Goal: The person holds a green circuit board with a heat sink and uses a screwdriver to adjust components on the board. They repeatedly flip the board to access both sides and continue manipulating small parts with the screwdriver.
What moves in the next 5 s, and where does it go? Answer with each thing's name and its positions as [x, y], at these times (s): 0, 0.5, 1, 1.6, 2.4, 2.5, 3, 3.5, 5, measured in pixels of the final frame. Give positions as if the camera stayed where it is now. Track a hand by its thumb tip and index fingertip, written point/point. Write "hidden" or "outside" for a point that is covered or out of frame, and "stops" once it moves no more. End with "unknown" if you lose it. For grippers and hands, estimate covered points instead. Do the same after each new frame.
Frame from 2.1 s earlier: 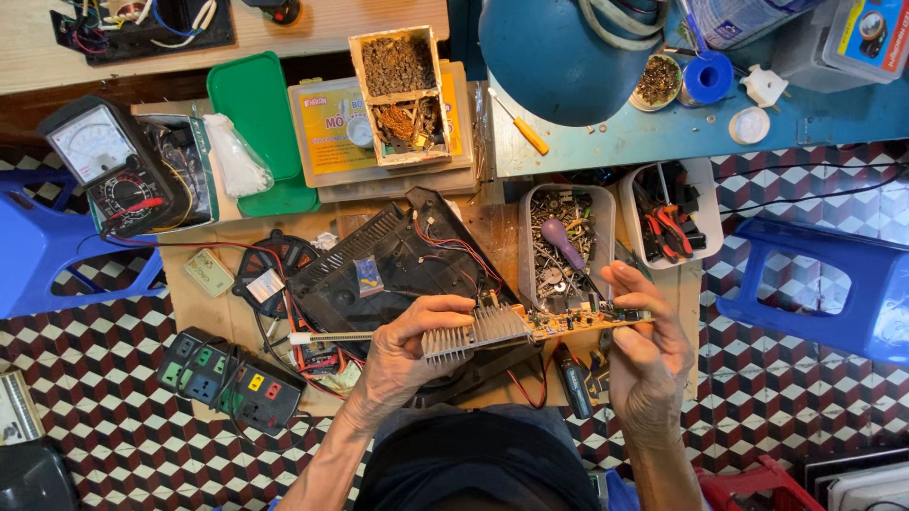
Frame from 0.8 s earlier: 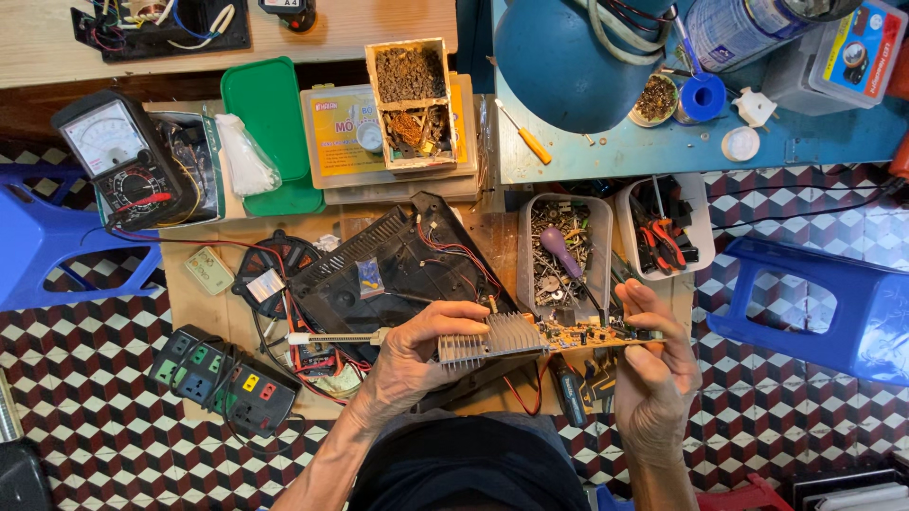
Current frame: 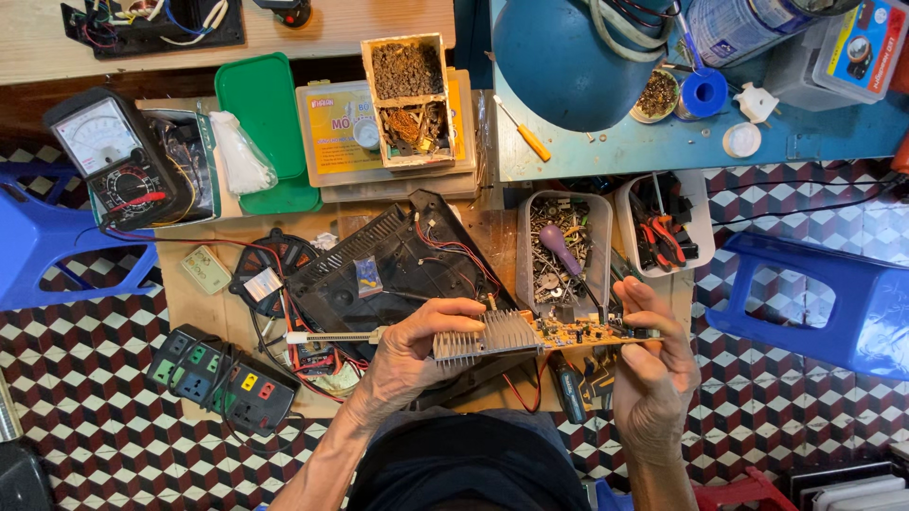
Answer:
green circuit board with heat sink: [545, 335] [542, 332] [540, 331] [543, 334] [544, 330] [540, 321] [522, 326] [520, 339] [517, 379]
purple-handled screwdriver: [572, 265] [572, 265] [572, 265] [572, 265] [572, 265] [572, 265] [572, 265] [572, 265] [558, 219]
left hand: [473, 365]/[478, 331] [470, 363]/[476, 328] [468, 362]/[473, 326] [471, 368]/[478, 331] [474, 357]/[481, 320] [470, 345]/[477, 310] [456, 314]/[465, 296] [453, 320]/[465, 308] [455, 349]/[467, 335]
right hand: [632, 353]/[633, 319] [630, 351]/[630, 317] [627, 350]/[628, 317] [630, 356]/[631, 324] [627, 345]/[629, 314] [620, 330]/[623, 300] [591, 296]/[583, 273] [578, 298]/[573, 279] [563, 224]/[565, 191]

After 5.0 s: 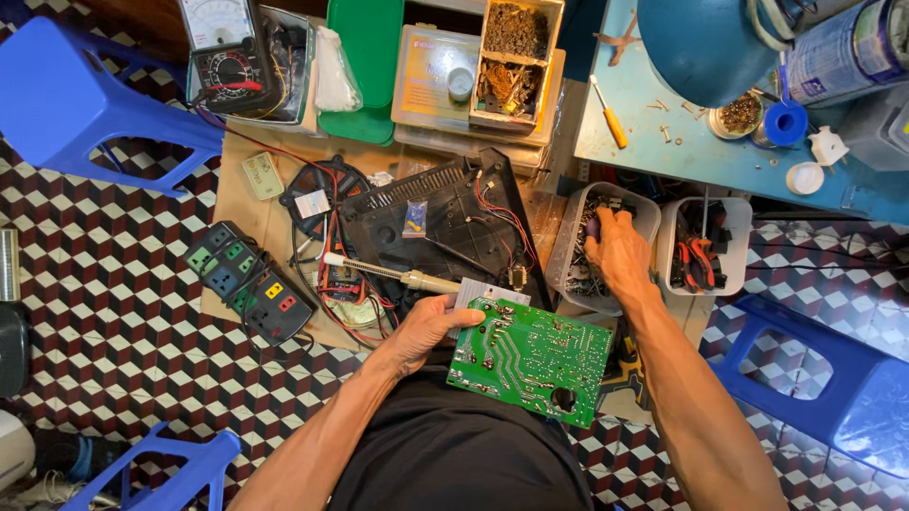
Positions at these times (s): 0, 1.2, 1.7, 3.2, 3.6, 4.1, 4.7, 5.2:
purple-handled screwdriver: [594, 230] [553, 365] [623, 313] [600, 323] [587, 363] [538, 384] [534, 377] [543, 377]
right hand: [593, 239]/[602, 211] [584, 358]/[617, 341] [641, 317]/[663, 310] [623, 333]/[641, 324] [620, 384]/[657, 368] [567, 391]/[598, 374] [564, 382]/[593, 367] [575, 381]/[605, 365]

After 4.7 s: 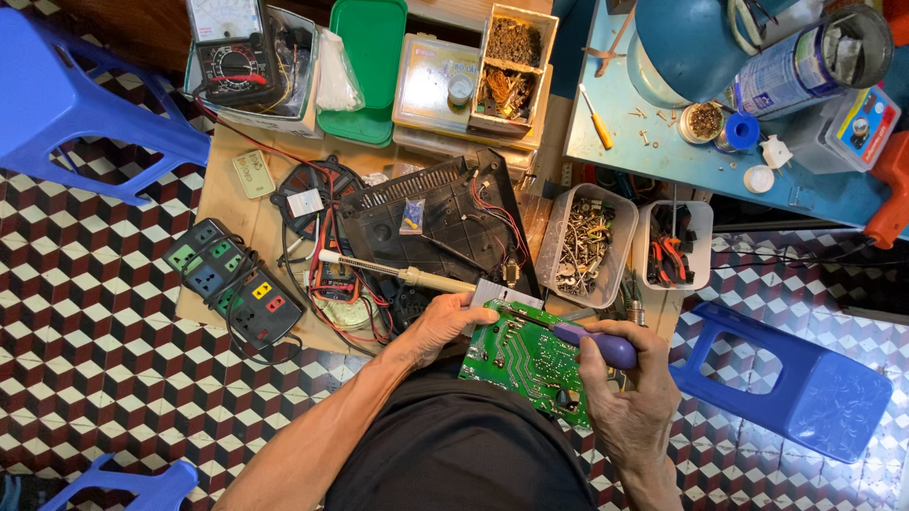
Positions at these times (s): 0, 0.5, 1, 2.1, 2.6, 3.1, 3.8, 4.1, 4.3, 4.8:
purple-handled screwdriver: [565, 332] [572, 333] [571, 332] [555, 331] [573, 323] [587, 337] [569, 343] stops
right hand: [585, 343]/[609, 325] [594, 341]/[618, 324] [591, 343]/[616, 326] [518, 327]/[522, 313] [523, 315]/[527, 309] [527, 326]/[533, 312] [518, 331]/[521, 314] [519, 329]/[514, 309] stops

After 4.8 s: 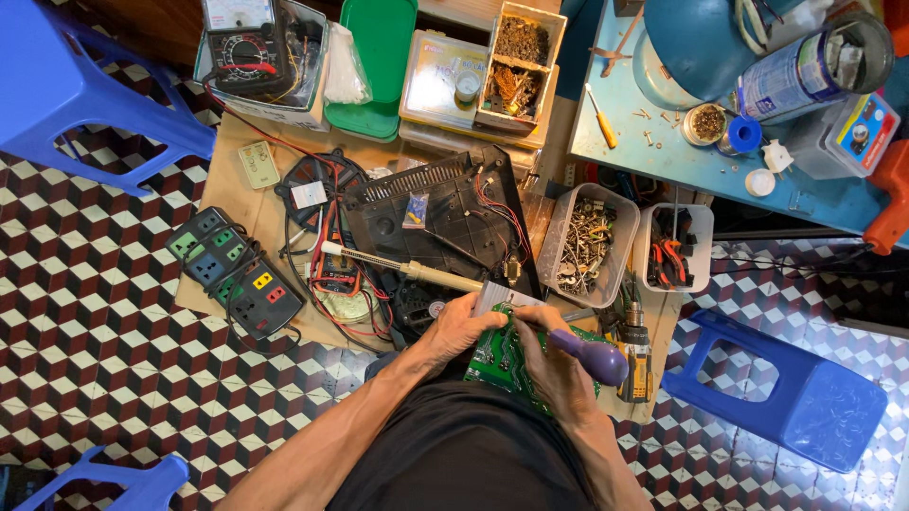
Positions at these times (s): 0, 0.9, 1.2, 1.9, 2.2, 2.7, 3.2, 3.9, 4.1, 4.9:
green circuit board with heat sink: [523, 356] [523, 356] [525, 356] [524, 356] [525, 355] [528, 355] [527, 356] [520, 358] [521, 359] [519, 329]
purple-handled screwdriver: [564, 341] [571, 332] [580, 328] [573, 338] [568, 333] [575, 327] [575, 323] [554, 338] [561, 332] [572, 364]
right hand: [525, 331]/[521, 306] [516, 320]/[526, 310] [520, 319]/[533, 302] [520, 332]/[527, 312] [519, 325]/[532, 305] [518, 317]/[532, 304] [523, 322]/[533, 305] [506, 326]/[511, 320] [512, 328]/[509, 310] [580, 393]/[587, 366]

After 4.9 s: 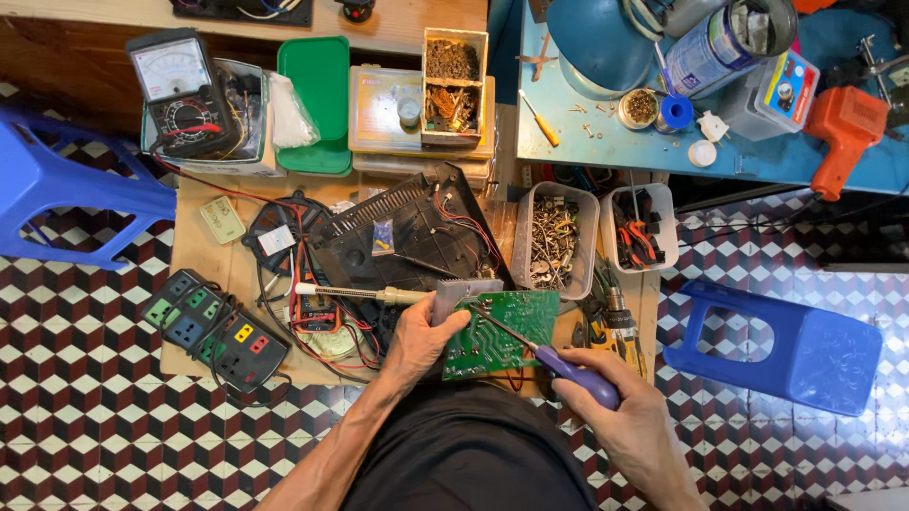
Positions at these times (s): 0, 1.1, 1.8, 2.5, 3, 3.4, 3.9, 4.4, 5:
green circuit board with heat sink: [497, 331] [497, 288] [514, 282] [593, 233] [578, 234] [570, 237] stops
purple-handled screwdriver: [548, 358] [540, 358] [597, 395] [664, 247] [644, 254] [637, 256] [637, 260] stops
left hand: [467, 316]/[466, 302] [472, 308]/[463, 275] [480, 300]/[479, 271] [538, 244]/[548, 205] [531, 230]/[540, 201] [522, 234]/[532, 202] [498, 237]/[523, 200] [509, 237]/[526, 197] [513, 238]/[528, 198]
right hand: [559, 384]/[564, 357] [552, 365]/[536, 354] [600, 386]/[586, 378] [681, 234]/[640, 237] [653, 242]/[616, 241] [647, 248]/[613, 244] [643, 251]/[609, 248] [638, 256]/[606, 252] [639, 257]/[605, 252]

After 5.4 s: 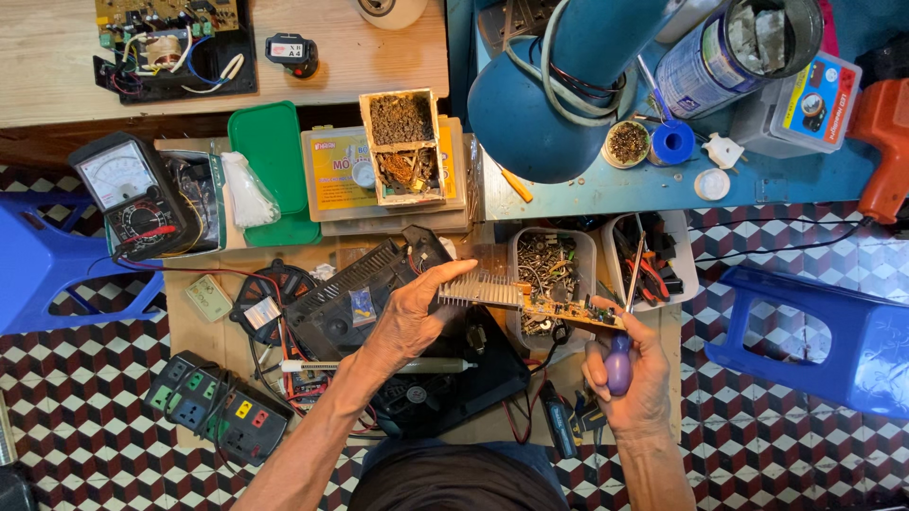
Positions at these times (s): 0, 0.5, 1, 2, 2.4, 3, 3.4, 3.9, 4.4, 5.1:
green circuit board with heat sink: [531, 302] [524, 319] [510, 339] [501, 334] stops
purple-handled screwdriver: [625, 324] [612, 357] [600, 374] [527, 385] [521, 385] [521, 357] [503, 366] [506, 360] [505, 359] [498, 366]
left hand: [448, 311]/[472, 262] [461, 278]/[463, 256] [452, 302]/[461, 314] [453, 312]/[457, 307] [456, 323]/[457, 306] [457, 338]/[453, 309] stops
right hand: [633, 313]/[594, 300] [615, 330]/[599, 353] [595, 372]/[588, 362] [527, 403]/[527, 373] [525, 403]/[523, 370] [525, 366]/[529, 354] [515, 391]/[524, 359] [521, 370]/[542, 361] [519, 375]/[543, 353] [510, 379]/[531, 354]

